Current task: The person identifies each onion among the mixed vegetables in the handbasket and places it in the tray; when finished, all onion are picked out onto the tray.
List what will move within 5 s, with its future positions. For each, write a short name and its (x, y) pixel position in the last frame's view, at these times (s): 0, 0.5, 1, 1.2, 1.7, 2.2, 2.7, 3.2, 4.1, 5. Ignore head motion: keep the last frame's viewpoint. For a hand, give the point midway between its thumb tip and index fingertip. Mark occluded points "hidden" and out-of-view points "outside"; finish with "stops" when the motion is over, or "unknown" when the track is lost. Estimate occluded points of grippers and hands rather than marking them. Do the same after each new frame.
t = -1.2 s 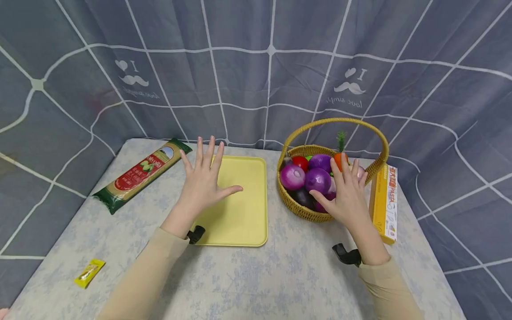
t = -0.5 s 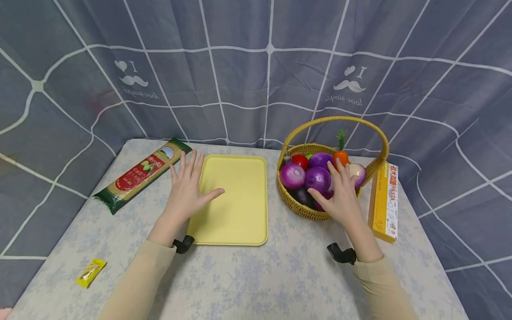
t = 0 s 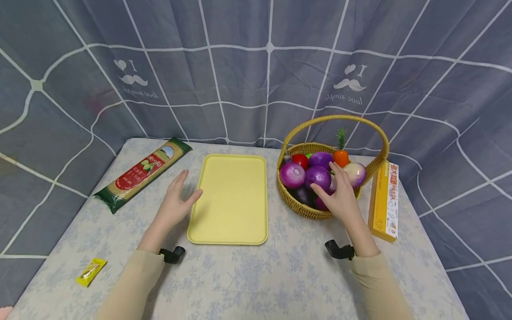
deep purple onion: (318, 179) (318, 179) (318, 179) (317, 178) (318, 177) (315, 174) (252, 183) (225, 174) stops
left hand: (191, 181) (191, 193) (192, 198) stops
right hand: (319, 173) (321, 173) (319, 173) (319, 173) (320, 175) (318, 173) (256, 181) (226, 170) (227, 166) (250, 173)

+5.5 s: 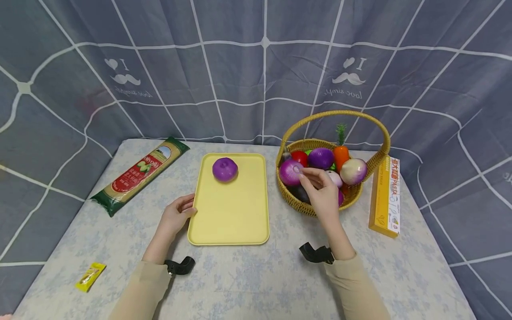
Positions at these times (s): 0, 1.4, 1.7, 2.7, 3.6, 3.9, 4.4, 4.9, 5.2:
magenta onion with white patch: (291, 172) (293, 173) (288, 170) (246, 176) (247, 169) (247, 169) (247, 164) stops
right hand: (298, 173) (291, 171) (286, 169) (241, 175) (246, 168) (246, 169) (250, 169) (249, 176) (262, 185)

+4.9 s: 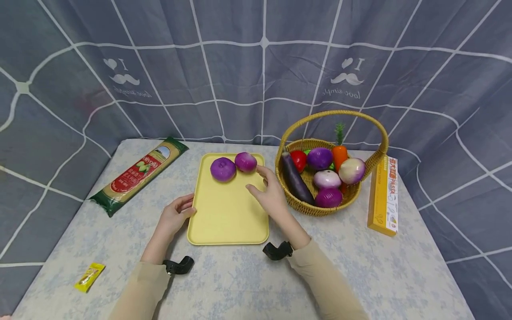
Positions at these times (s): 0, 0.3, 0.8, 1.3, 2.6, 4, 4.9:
magenta onion: (329, 198) (329, 198) (329, 198) (329, 198) (325, 198) (293, 186) (233, 186)
right hand: (249, 176) (262, 184) (307, 188) (329, 187) (322, 196) (293, 183) (234, 182)

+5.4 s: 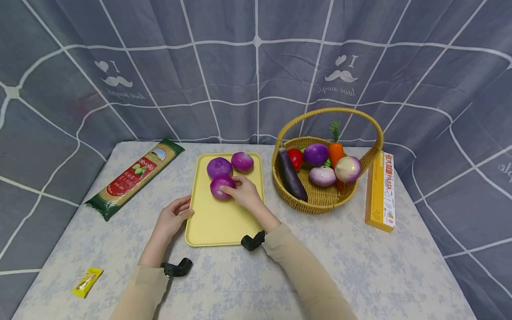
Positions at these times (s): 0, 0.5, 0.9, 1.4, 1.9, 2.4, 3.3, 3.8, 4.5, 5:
cream and purple onion: (347, 169) (347, 169) (347, 169) (347, 169) (347, 169) (347, 169) (347, 169) (344, 170) (340, 171) (331, 172)
right hand: (224, 183) (221, 180) (221, 179) (231, 178) (255, 191) (314, 188) (353, 172) (344, 170) (340, 169) (330, 171)

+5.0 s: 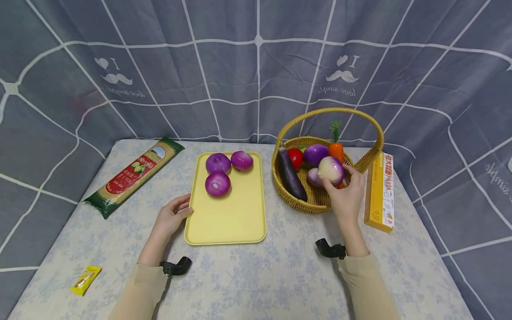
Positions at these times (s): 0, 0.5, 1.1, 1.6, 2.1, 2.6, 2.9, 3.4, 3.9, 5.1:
cream and purple onion: (331, 172) (288, 181) (248, 186) (244, 184) stops
right hand: (330, 171) (288, 182) (250, 183) (246, 181) (250, 178) (250, 178) (251, 180) (270, 189) (312, 183) (319, 178)

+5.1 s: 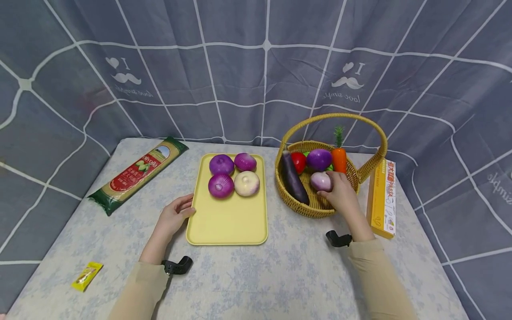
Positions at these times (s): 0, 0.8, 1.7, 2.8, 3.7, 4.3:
pale lilac onion: (321, 182) (321, 185) (280, 194) (229, 211) stops
right hand: (321, 182) (319, 184) (280, 196) (230, 208) (231, 205) (252, 199)

